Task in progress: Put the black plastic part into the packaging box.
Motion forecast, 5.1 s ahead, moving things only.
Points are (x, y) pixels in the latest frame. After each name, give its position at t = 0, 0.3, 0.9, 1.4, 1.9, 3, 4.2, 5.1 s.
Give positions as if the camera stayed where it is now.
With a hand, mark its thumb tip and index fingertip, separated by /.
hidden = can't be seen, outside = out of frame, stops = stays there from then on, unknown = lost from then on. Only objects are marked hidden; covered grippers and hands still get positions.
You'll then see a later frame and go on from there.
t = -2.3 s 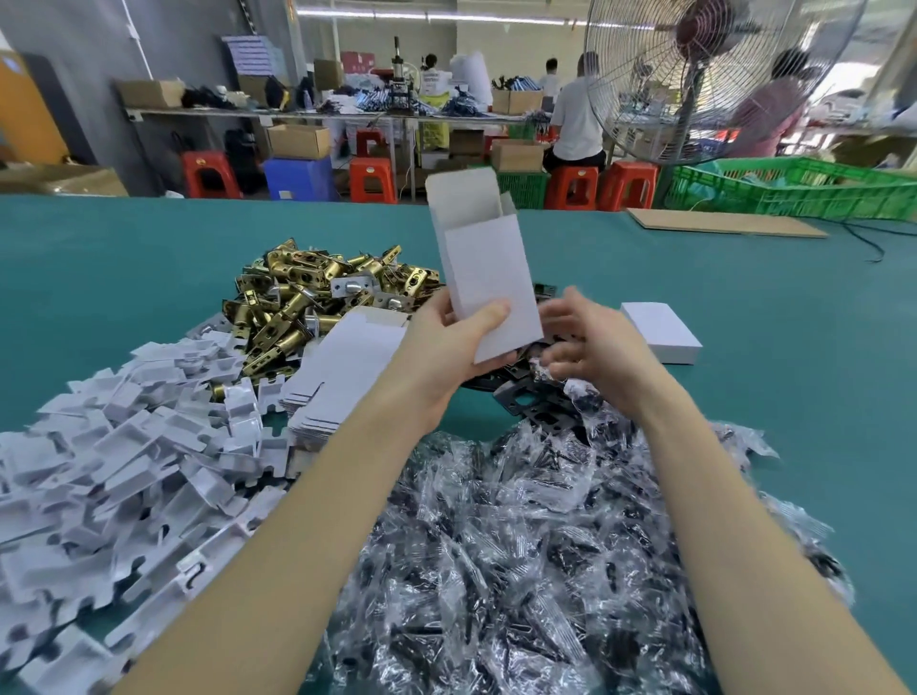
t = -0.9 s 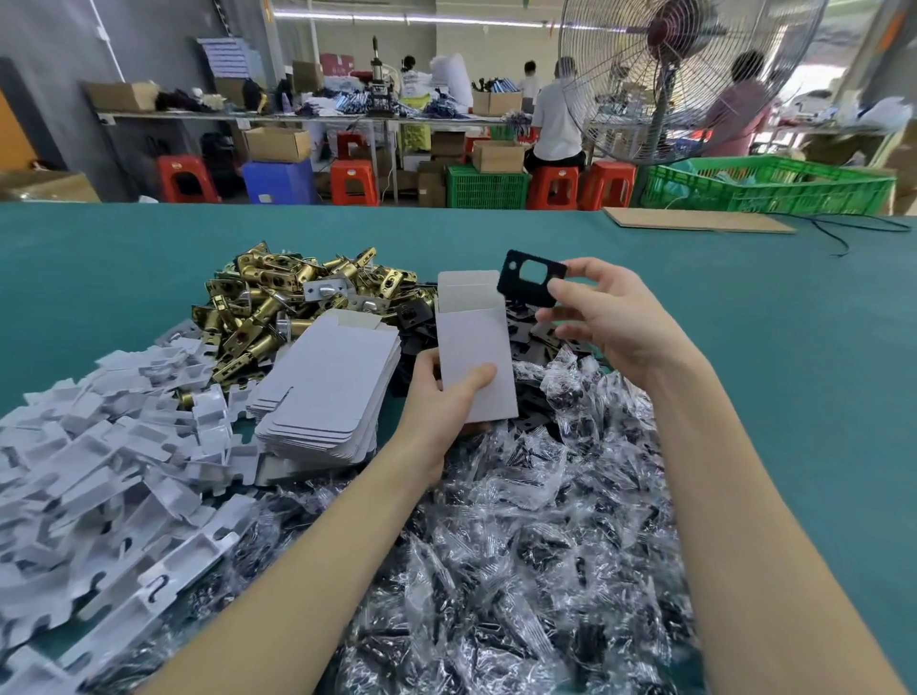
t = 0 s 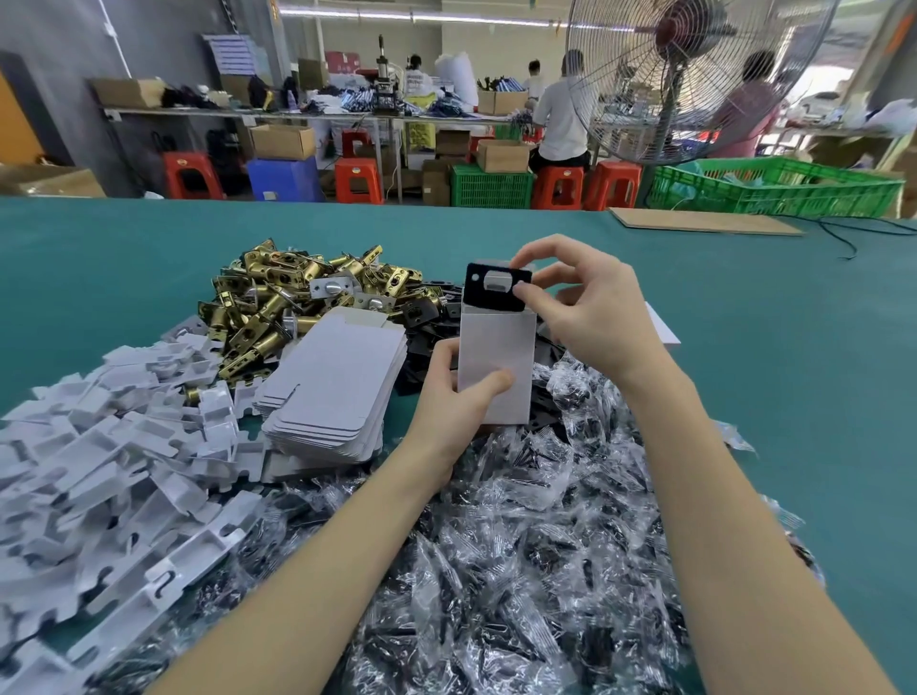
white packaging box: (496, 358) (498, 364) (502, 365) (505, 366) (504, 369) (508, 363) (497, 334) (526, 379)
black plastic plate: (497, 288) (499, 304) (508, 296) (507, 304) (503, 307) (514, 315) (499, 279) (515, 297)
left hand: (509, 372)/(483, 344) (506, 376)/(492, 354) (487, 340)/(495, 365) (477, 333)/(504, 353) (472, 323)/(513, 344) (523, 368)/(511, 350) (524, 370)/(488, 329) (504, 359)/(510, 359)
right hand: (520, 287)/(515, 272) (523, 297)/(513, 287) (534, 294)/(529, 288) (532, 296)/(523, 288) (529, 301)/(522, 294) (537, 310)/(535, 301) (523, 267)/(513, 264) (555, 322)/(544, 333)

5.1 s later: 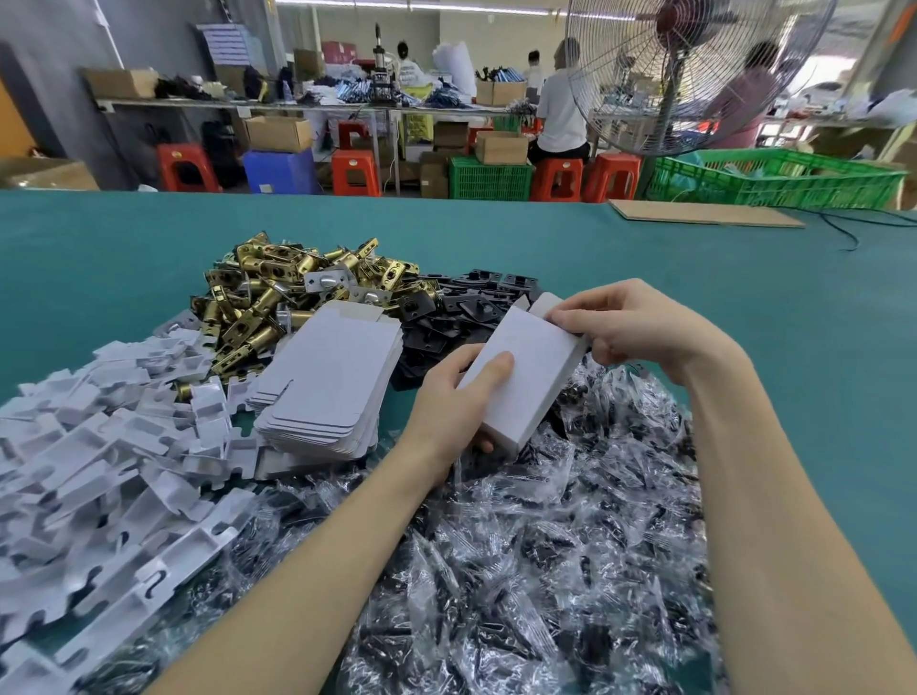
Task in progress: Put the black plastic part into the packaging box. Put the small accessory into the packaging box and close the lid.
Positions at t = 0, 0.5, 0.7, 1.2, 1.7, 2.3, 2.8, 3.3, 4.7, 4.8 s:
white packaging box: (523, 373) (516, 359) (512, 354) (513, 353) (511, 359) (512, 360) (484, 345) (485, 345) (506, 356) (506, 358)
left hand: (501, 353)/(507, 353) (504, 347)/(508, 348) (503, 345)/(502, 347) (500, 346)/(496, 343) (506, 349)/(502, 342) (507, 347)/(507, 338) (487, 340)/(478, 330) (491, 343)/(478, 333) (513, 366)/(508, 349) (516, 367)/(510, 350)
right hand: (553, 315)/(541, 326) (560, 301)/(530, 314) (554, 289)/(514, 297) (556, 300)/(509, 309) (527, 300)/(494, 309) (519, 338)/(514, 335) (580, 264)/(570, 292) (546, 345)/(540, 350) (548, 312)/(500, 323) (552, 320)/(502, 332)

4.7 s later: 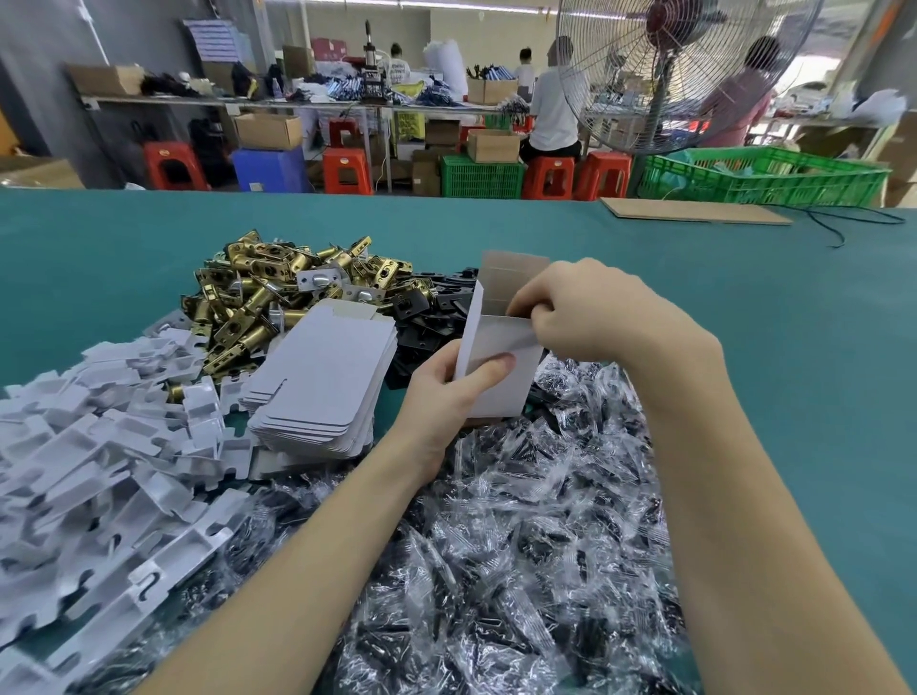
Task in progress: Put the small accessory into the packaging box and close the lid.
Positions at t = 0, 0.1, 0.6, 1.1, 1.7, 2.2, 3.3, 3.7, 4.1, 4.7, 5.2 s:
white packaging box: (500, 354) (501, 355) (483, 346) (484, 351) (479, 357) (477, 360) (491, 360) (486, 357) (487, 349) (459, 328) (576, 276)
left hand: (507, 363)/(502, 346) (510, 364)/(504, 347) (494, 349)/(492, 340) (485, 329)/(500, 340) (461, 307)/(495, 343) (463, 291)/(502, 339) (491, 325)/(498, 334) (485, 325)/(495, 335) (483, 347)/(478, 346) (458, 334)/(445, 338) (471, 341)/(463, 348)
right hand: (541, 310)/(493, 320) (546, 317)/(496, 330) (529, 281)/(517, 286) (504, 301)/(490, 316) (498, 297)/(489, 280) (494, 278)/(480, 296) (491, 306)/(478, 286) (497, 308)/(484, 295) (497, 302)/(506, 286) (460, 371)/(475, 288) (566, 309)/(600, 265)

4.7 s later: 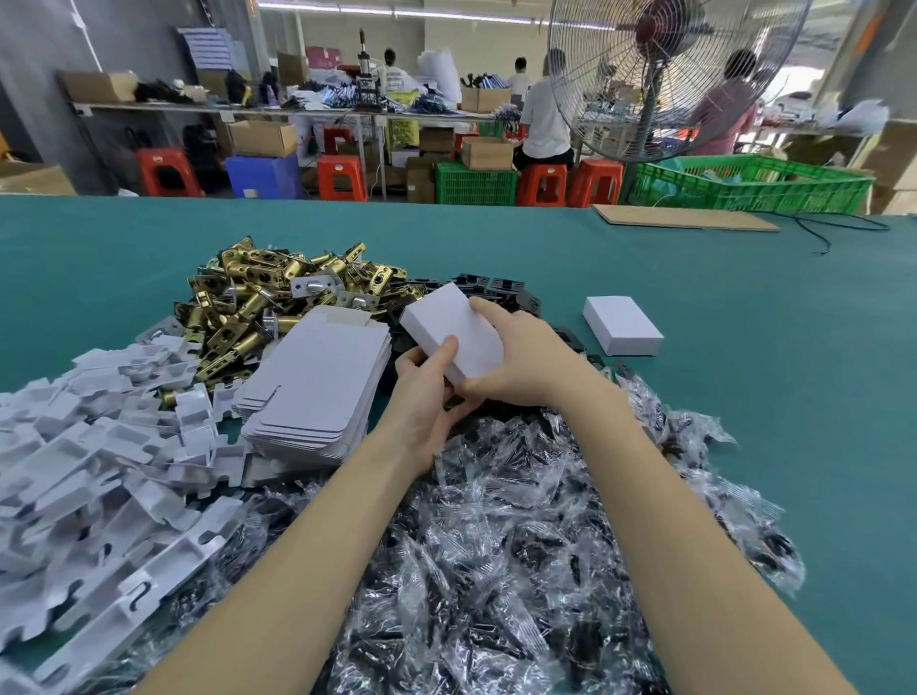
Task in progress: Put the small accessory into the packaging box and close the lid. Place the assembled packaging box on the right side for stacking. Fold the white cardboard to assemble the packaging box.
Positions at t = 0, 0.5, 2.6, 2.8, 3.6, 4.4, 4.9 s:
white packaging box: (453, 334) (568, 283) (635, 303) stops
white folding cardboard box: (318, 365) (318, 365) (352, 329) (433, 264) (451, 325) (462, 345) (467, 341)
left hand: (453, 340)/(439, 344) (465, 347)/(457, 354) unknown
right hand: (455, 377)/(469, 294) (559, 315)/(592, 271) (380, 323)/(398, 323) (459, 270)/(464, 265) (459, 339)/(461, 284) (433, 277)/(466, 281) (427, 313)/(480, 314)

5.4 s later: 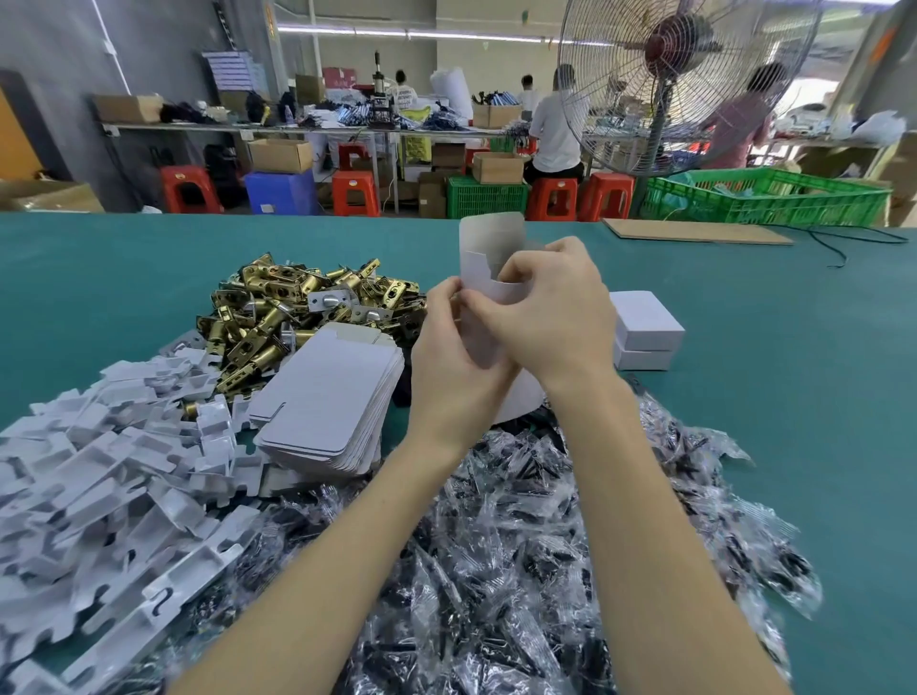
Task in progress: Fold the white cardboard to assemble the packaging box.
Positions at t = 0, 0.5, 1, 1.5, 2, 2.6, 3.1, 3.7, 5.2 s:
white folding cardboard box: (496, 308) (487, 340) (484, 336) (478, 321) (475, 330) (466, 348) (472, 352) (479, 354) (493, 303)
left hand: (528, 333)/(470, 287) (489, 326)/(477, 297) (460, 326)/(463, 302) (451, 297)/(425, 254) (439, 281)/(446, 275) (431, 306)/(425, 268) (437, 257)/(459, 265) (448, 282)/(463, 269) (431, 300)/(467, 331)
right hand: (463, 289)/(497, 296) (509, 310)/(522, 261) (506, 310)/(514, 281) (504, 293)/(509, 250) (498, 301)/(502, 267) (486, 327)/(484, 296) (493, 318)/(491, 282) (491, 313)/(495, 270) (505, 307)/(503, 282)

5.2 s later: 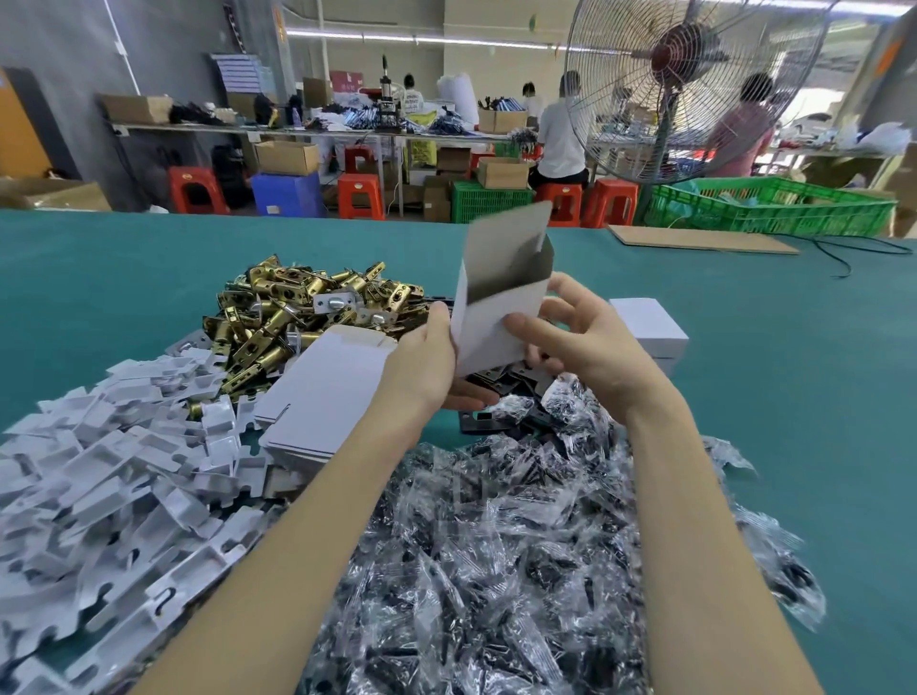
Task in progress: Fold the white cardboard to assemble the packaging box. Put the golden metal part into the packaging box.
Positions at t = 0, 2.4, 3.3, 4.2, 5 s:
white folding cardboard box: (499, 308) (478, 355) (472, 355) (463, 338) (485, 372)
golden metal latch: hidden (409, 242) (524, 249) (498, 280) (513, 308)
left hand: (437, 304)/(472, 336) (474, 368)/(460, 349) (461, 376)/(451, 344) (456, 366)/(445, 339) (489, 379)/(475, 366)
right hand: (512, 312)/(509, 288) (430, 225)/(445, 204) (504, 272)/(518, 253) (501, 283)/(506, 276) (512, 295)/(511, 283)

